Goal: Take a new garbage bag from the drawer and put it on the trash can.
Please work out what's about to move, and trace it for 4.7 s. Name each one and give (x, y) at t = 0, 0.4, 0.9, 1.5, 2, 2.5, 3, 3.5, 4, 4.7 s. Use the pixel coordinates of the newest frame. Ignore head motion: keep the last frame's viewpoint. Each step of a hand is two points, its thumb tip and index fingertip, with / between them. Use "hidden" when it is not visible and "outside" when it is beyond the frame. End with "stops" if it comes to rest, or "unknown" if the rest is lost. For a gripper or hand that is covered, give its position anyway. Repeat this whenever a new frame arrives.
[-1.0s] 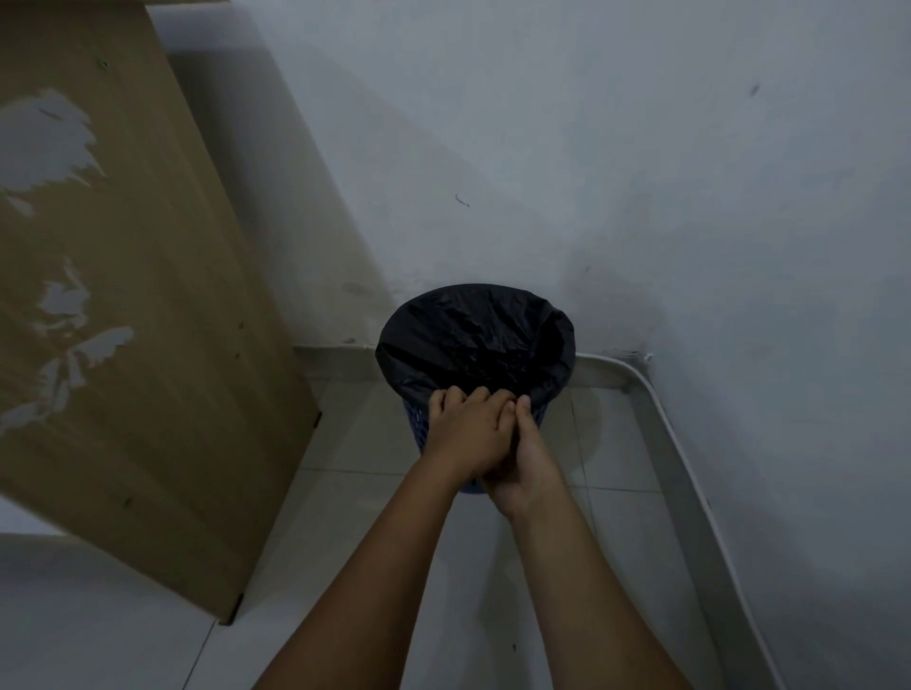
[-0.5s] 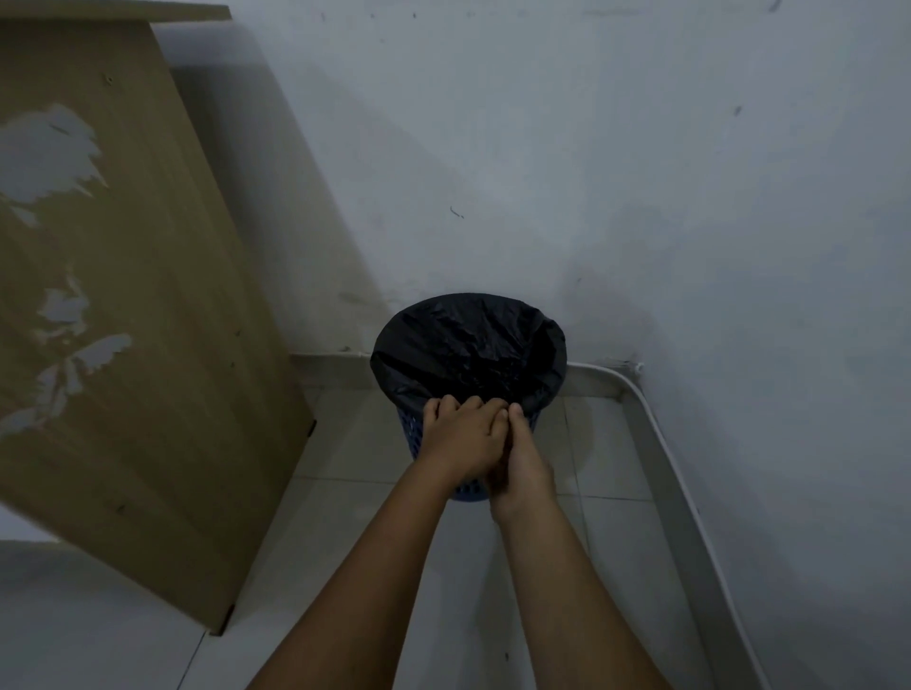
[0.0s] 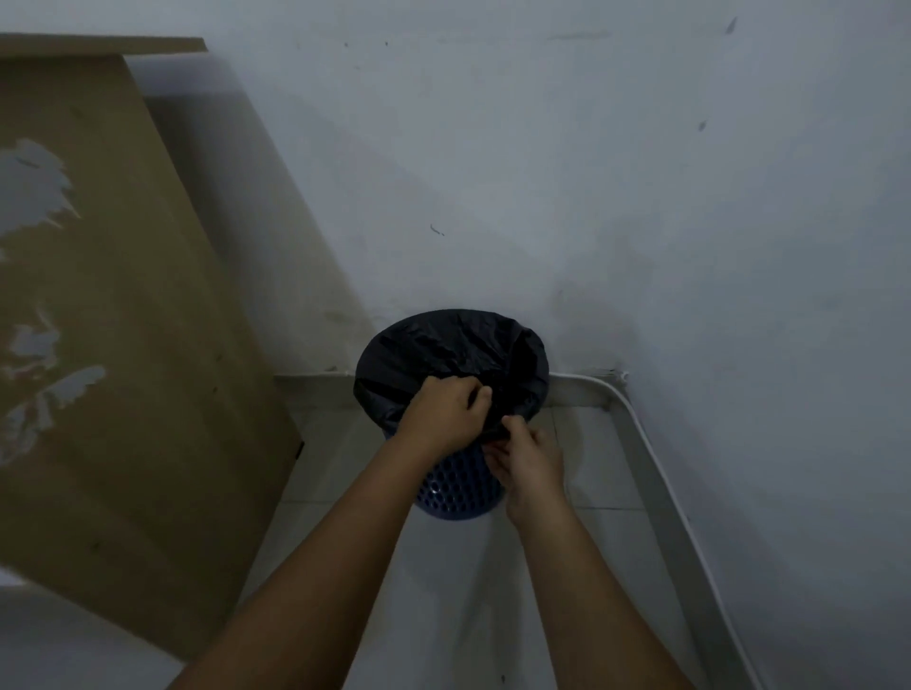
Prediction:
black garbage bag: (451, 363) (448, 370) (450, 381) (454, 384) (457, 380) (455, 380) (454, 379) (458, 377) (456, 372) (454, 371)
left hand: (486, 388)/(468, 416) (525, 339)/(507, 334) (509, 367)/(494, 359) (491, 389)/(475, 380) (502, 387)/(493, 388) (488, 406)/(472, 376) (466, 415)/(458, 395) (453, 365)/(458, 371) (369, 397)/(385, 403) (372, 392)/(384, 404)
right hand: (503, 419)/(499, 428) (521, 413)/(516, 426) (525, 413)/(524, 422) (527, 414)/(532, 420) (527, 411)/(529, 422) (523, 412)/(525, 421) (521, 412)/(524, 421) (520, 409)/(518, 420) (519, 411)/(509, 417) (515, 410)/(507, 416)

